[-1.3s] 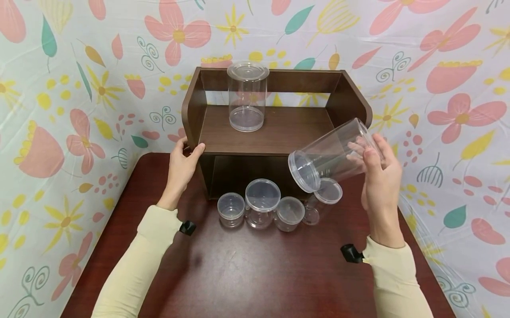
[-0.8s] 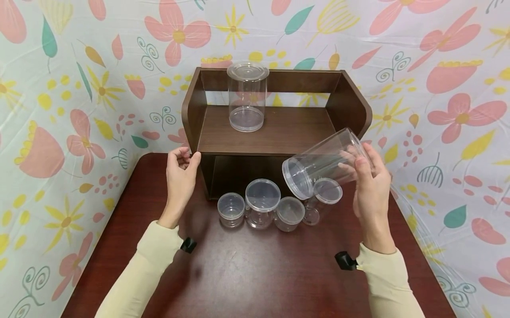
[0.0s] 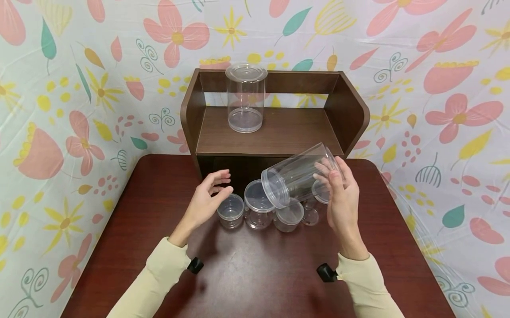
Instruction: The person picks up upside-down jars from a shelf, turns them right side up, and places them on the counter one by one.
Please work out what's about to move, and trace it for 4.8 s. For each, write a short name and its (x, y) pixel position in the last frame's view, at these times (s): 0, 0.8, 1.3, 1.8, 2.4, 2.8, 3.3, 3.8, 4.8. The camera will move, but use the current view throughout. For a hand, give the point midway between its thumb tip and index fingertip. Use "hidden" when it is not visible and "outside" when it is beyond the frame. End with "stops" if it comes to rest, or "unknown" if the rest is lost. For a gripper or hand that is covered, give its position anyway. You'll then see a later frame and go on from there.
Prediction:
tall clear plastic jar with lid: (299, 177) (278, 180) (270, 185) (263, 185) (261, 185) (257, 184) (241, 181) (221, 182) (188, 182)
left hand: (238, 180) (250, 189) (252, 194) (253, 195) (252, 194) (246, 191) (224, 185) (201, 181) (177, 175)
right hand: (341, 162) (318, 166) (311, 170) (303, 174) (301, 175) (300, 177) (324, 169) (362, 155) (353, 148)

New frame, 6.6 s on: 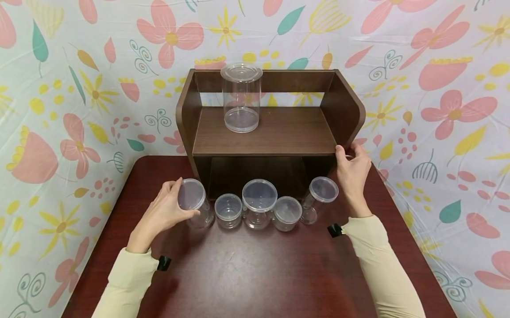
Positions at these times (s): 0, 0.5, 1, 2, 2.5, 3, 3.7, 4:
left hand: (197, 194) (201, 196) (204, 195) (210, 160) (225, 109) (230, 83) (241, 69) (244, 65)

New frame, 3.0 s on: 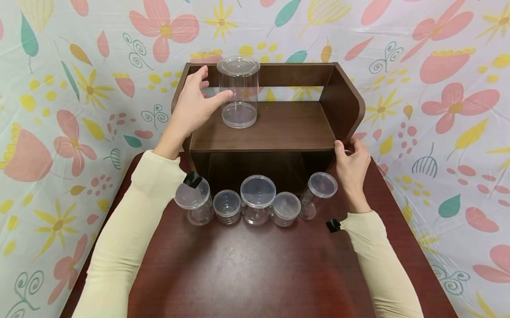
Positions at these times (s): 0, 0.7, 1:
left hand: (226, 78) (238, 63) (240, 58)

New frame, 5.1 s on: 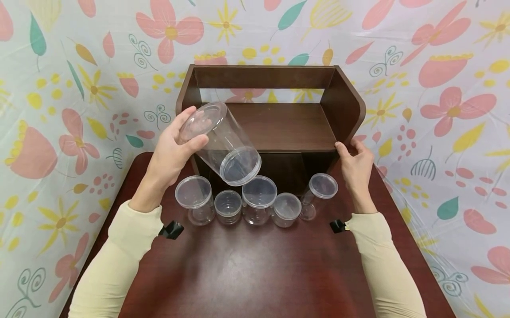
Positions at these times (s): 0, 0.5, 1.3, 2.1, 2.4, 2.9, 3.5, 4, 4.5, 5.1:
tall clear plastic jar with lid: (222, 144) (227, 157) (230, 166) (240, 175) (242, 179) (249, 183) (257, 187) (258, 187) (263, 187) (273, 187)
left hand: (210, 122) (214, 137) (217, 148) (225, 157) (227, 160) (234, 163) (238, 167) (236, 168) (237, 172) (227, 166)
right hand: (348, 141) (347, 141) (352, 147) (318, 180) (307, 188) (288, 201) (283, 202) (282, 201) (289, 199) (306, 194)

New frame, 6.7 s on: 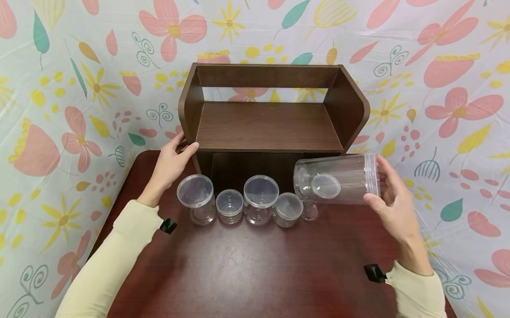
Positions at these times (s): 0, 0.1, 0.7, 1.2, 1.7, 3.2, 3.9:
tall clear plastic jar with lid: (337, 179) (342, 179) (372, 175) (391, 170) (384, 172) (346, 198) (343, 200)
right hand: (377, 176) (383, 174) (412, 167) (428, 158) (411, 160) (363, 190) (358, 193)

